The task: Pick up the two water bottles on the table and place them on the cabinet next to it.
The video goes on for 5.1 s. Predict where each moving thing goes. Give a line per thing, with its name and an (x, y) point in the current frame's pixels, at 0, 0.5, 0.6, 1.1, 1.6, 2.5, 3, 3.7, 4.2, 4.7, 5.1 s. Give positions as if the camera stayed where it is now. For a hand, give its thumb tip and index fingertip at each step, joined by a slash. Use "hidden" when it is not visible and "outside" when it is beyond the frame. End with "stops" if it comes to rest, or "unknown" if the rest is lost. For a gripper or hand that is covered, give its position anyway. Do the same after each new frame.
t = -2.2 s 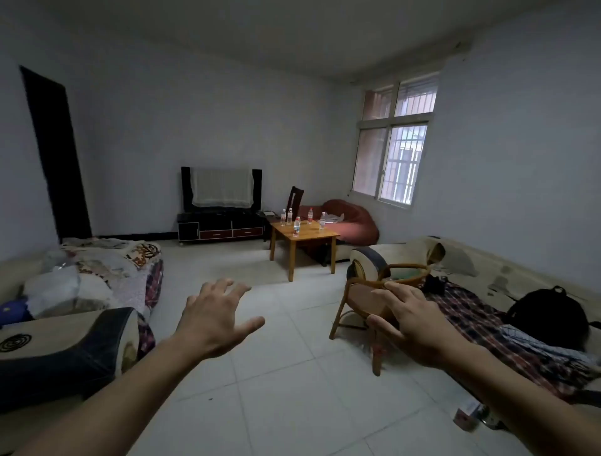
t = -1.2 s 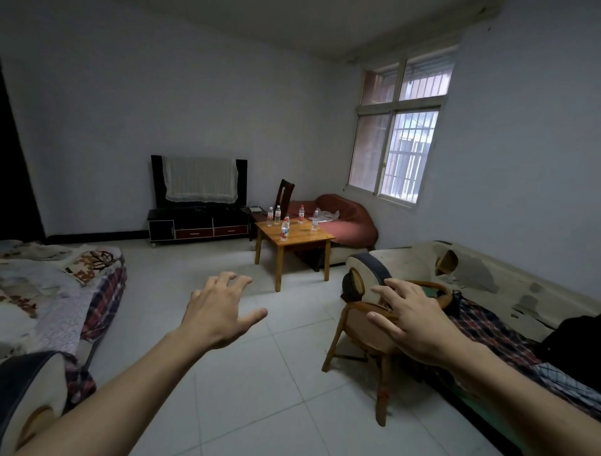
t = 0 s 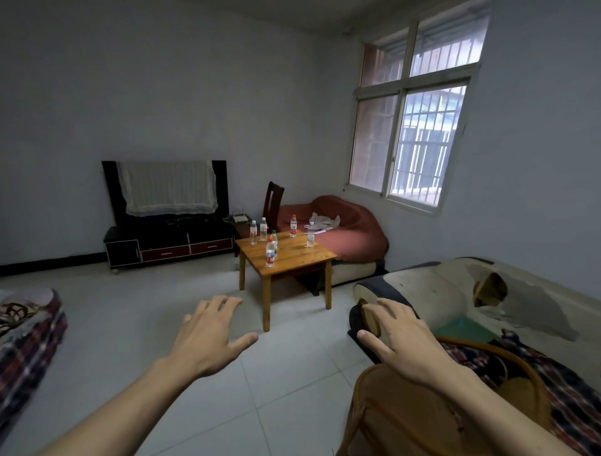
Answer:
left hand: (258, 329)/(243, 294) (257, 260)/(246, 245) (260, 258)/(251, 244) (281, 221)/(272, 213) (280, 211)/(273, 206) (285, 208)/(277, 206) (276, 216)/(268, 216) (273, 230)/(265, 230) (275, 246)/(269, 244) stops
right hand: (358, 329)/(362, 301) (315, 258)/(321, 246) (314, 254)/(319, 244) (322, 221)/(326, 215) (309, 206)/(313, 203) (303, 202)/(304, 201) (289, 209)/(289, 208) (282, 222)/(281, 222) (284, 233)/(284, 237) (284, 238)/(285, 242) (284, 239)/(285, 240)

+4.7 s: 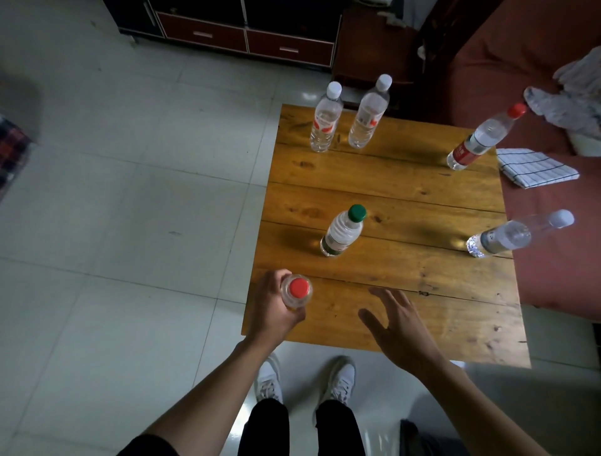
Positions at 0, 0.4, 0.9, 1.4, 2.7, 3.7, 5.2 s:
red-capped water bottle with blue and red label: (296, 292) (293, 291) (287, 246) (290, 232) (293, 283) (136, 178) hidden
green-capped water bottle: (342, 231) (342, 231) (342, 231) (342, 231) (341, 234) (350, 64) hidden
left hand: (308, 312)/(290, 277) (304, 312)/(287, 273) (309, 272)/(280, 220) (323, 259)/(288, 196) (330, 289)/(292, 261) (189, 203)/(33, 103) unknown
right hand: (361, 308)/(369, 287) (362, 305)/(371, 281) (372, 266)/(385, 235) (380, 255)/(402, 220) (340, 250)/(343, 221) (354, 103)/outside unknown

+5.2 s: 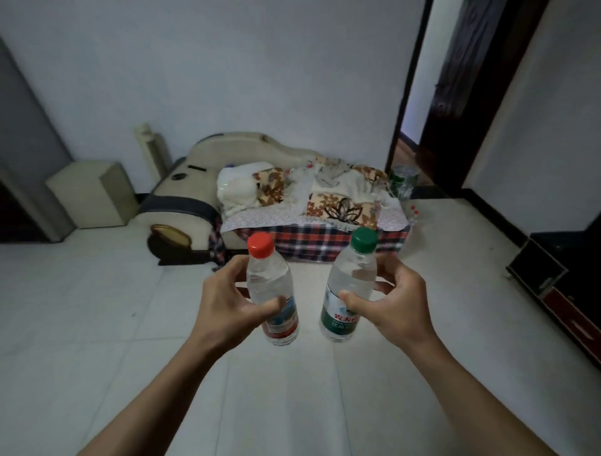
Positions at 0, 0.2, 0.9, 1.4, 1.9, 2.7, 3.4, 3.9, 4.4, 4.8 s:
red-capped water bottle with blue and red label: (272, 291) (214, 268) (10, 224) (20, 189) outside outside outside (3, 100) (26, 96) (32, 90)
green-capped water bottle: (348, 286) (290, 258) (112, 206) (82, 174) (61, 145) (29, 130) (40, 112) (42, 100) (58, 98) (65, 94)
left hand: (285, 301)/(270, 262) (226, 273)/(211, 240) (30, 227)/(5, 203) (32, 191)/(11, 173) (8, 160)/outside outside (4, 113)/outside (9, 101)/(1, 96) (31, 97)/(25, 93) (36, 91)/(32, 88)
right hand: (341, 297)/(356, 266) (281, 266)/(292, 237) (91, 208)/(98, 185) (66, 172)/(72, 155) (48, 143)/(50, 127) (16, 128)/(21, 117) (32, 109)/(35, 101) (31, 97)/(36, 90) (48, 93)/(56, 89) (58, 91)/(62, 85)

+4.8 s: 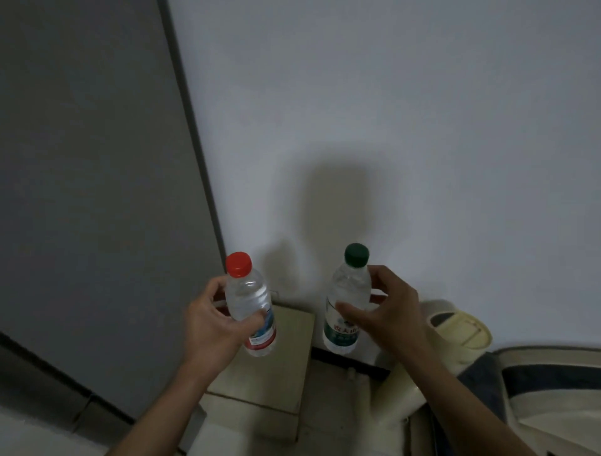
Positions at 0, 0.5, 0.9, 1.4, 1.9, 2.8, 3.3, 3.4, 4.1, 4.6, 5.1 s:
red-capped water bottle with blue and red label: (251, 306) (238, 231) (239, 226) (236, 237) (232, 280) (240, 292) stops
green-capped water bottle: (347, 300) (303, 244) (299, 231) (291, 238) (281, 281) (276, 293) (274, 293) stops
left hand: (266, 317)/(247, 285) (250, 239)/(238, 216) (249, 234)/(241, 217) (245, 247)/(237, 231) (242, 289)/(231, 273) (249, 299)/(240, 285) (249, 301)/(241, 288) (249, 302)/(241, 289) (248, 305)/(241, 288) (247, 286)/(239, 274) (237, 252)/(231, 242)
right hand: (336, 307)/(354, 276) (296, 252)/(312, 233) (292, 239)/(306, 222) (285, 247)/(299, 228) (273, 289)/(288, 275) (268, 301)/(282, 287) (267, 302)/(279, 287) (266, 302)/(278, 287) (266, 306)/(277, 292) (269, 285)/(277, 278) (274, 240)/(280, 234)

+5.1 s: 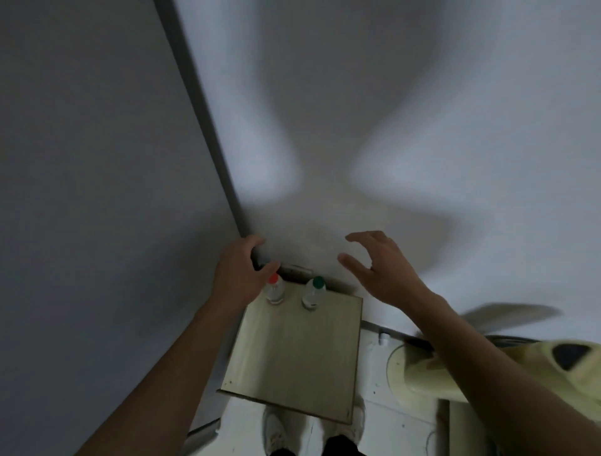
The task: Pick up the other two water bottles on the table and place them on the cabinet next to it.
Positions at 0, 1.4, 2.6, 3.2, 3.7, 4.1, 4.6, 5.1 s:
left hand: (276, 263)/(263, 242) outside unknown
right hand: (340, 254)/(344, 235) outside unknown

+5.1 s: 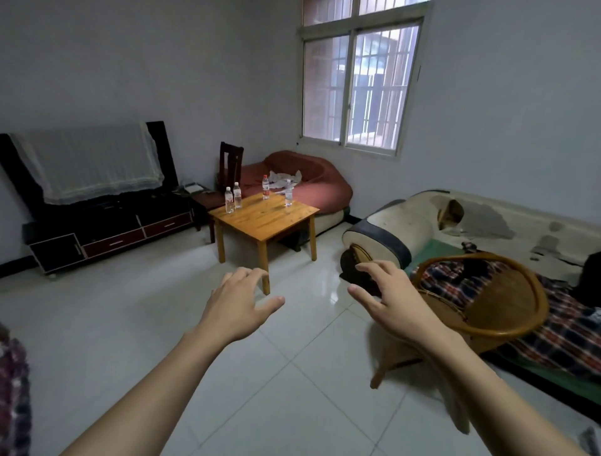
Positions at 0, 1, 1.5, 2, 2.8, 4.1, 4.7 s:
left hand: (282, 294)/(268, 273) (299, 197)/(291, 191) (312, 170)/(305, 166) (304, 159)/(299, 157) (311, 152)/(307, 150) (293, 159)/(287, 160) (293, 167)/(285, 173)
right hand: (350, 285)/(355, 264) (327, 192)/(332, 187) (336, 162)/(338, 162) (324, 153)/(327, 150) (327, 145)/(329, 146) (301, 149)/(298, 152) (292, 157)/(289, 158)

